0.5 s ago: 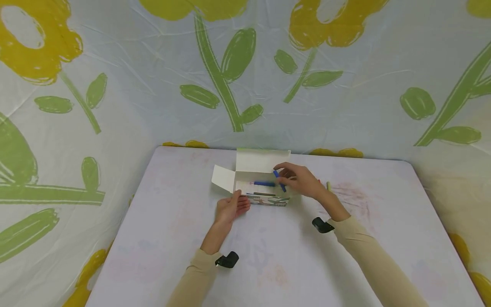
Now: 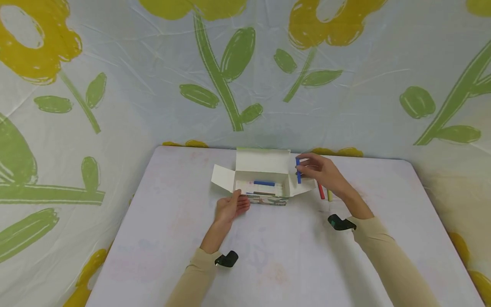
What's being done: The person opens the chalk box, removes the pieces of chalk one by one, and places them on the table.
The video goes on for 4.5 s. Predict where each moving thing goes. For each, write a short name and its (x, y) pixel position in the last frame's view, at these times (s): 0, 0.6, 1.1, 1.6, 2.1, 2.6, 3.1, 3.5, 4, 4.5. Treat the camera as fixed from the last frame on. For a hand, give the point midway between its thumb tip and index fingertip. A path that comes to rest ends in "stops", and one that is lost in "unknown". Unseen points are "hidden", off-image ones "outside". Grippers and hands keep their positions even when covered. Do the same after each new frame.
dark blue chalk stick: (298, 171) (324, 172) (336, 184) (335, 194) stops
right hand: (306, 164) (334, 165) (347, 178) (345, 186) (346, 182) (338, 169) (316, 166) (295, 170) (273, 182) (265, 189)

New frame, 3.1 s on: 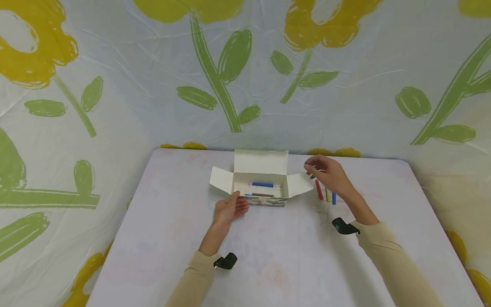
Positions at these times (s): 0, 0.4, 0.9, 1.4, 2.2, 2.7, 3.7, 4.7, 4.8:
brown chalk stick: (262, 194) (262, 194) (262, 194) (262, 194) (259, 194) (261, 191) (292, 178) (335, 185) (338, 186)
right hand: (314, 167) (293, 171) (271, 183) (264, 190) (266, 194) (265, 192) (300, 168) (347, 176) (349, 178)

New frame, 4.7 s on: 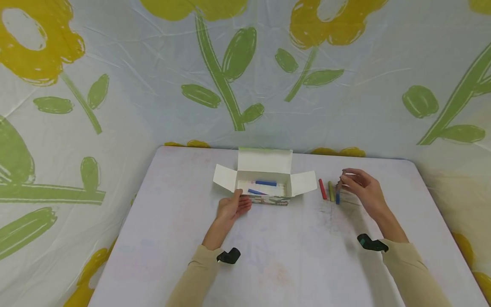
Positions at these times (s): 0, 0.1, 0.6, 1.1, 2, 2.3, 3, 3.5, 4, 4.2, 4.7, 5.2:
brown chalk stick: (339, 185) (342, 186) (344, 197) stops
light blue chalk stick: (257, 192) (257, 192) (257, 192) (257, 192) (257, 192) (257, 192) (257, 192) (257, 192) (254, 191) (254, 191) (255, 191) (260, 179)
right hand: (351, 176) (353, 178) (356, 187) (354, 186) (336, 167) (319, 166) (283, 176) (267, 185) (264, 190) (264, 191) (264, 192) (268, 181)

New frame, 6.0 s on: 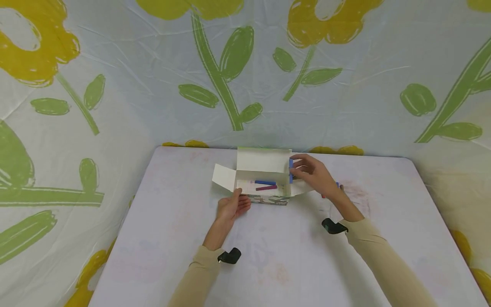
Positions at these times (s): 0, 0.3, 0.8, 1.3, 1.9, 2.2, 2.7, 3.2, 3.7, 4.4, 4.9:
light blue chalk stick: (291, 171) (306, 168) (330, 169) (344, 180) (348, 191) (348, 193) stops
right hand: (299, 165) (316, 162) (341, 164) (357, 177) (359, 186) (358, 188) (357, 182) (341, 171) (321, 163) (292, 167) (275, 181)

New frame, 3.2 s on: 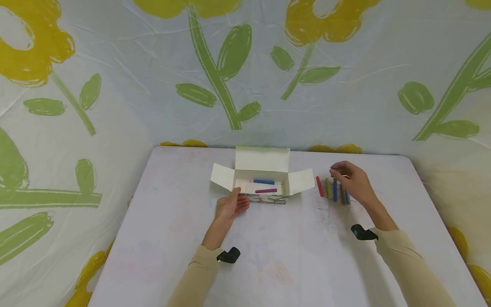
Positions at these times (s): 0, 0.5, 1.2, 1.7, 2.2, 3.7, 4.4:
magenta chalk stick: (265, 190) (265, 190) (265, 190) (265, 190) (262, 191) (271, 177) (292, 169)
right hand: (340, 170) (320, 162) (290, 166) (274, 180) (269, 190) (276, 173) (300, 161)

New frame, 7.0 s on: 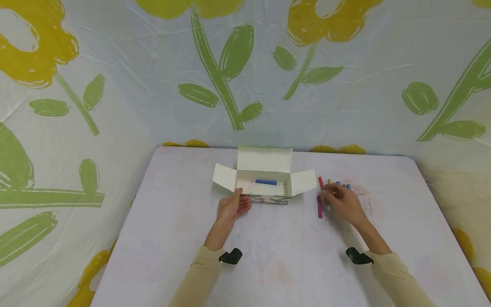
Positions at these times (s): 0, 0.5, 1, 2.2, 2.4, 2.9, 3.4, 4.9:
pale pink chalk stick: hidden hidden hidden hidden hidden hidden (256, 189) (286, 178)
right hand: (332, 190) (336, 170) (315, 163) (266, 184) (264, 186) (266, 191) (263, 194) (296, 166)

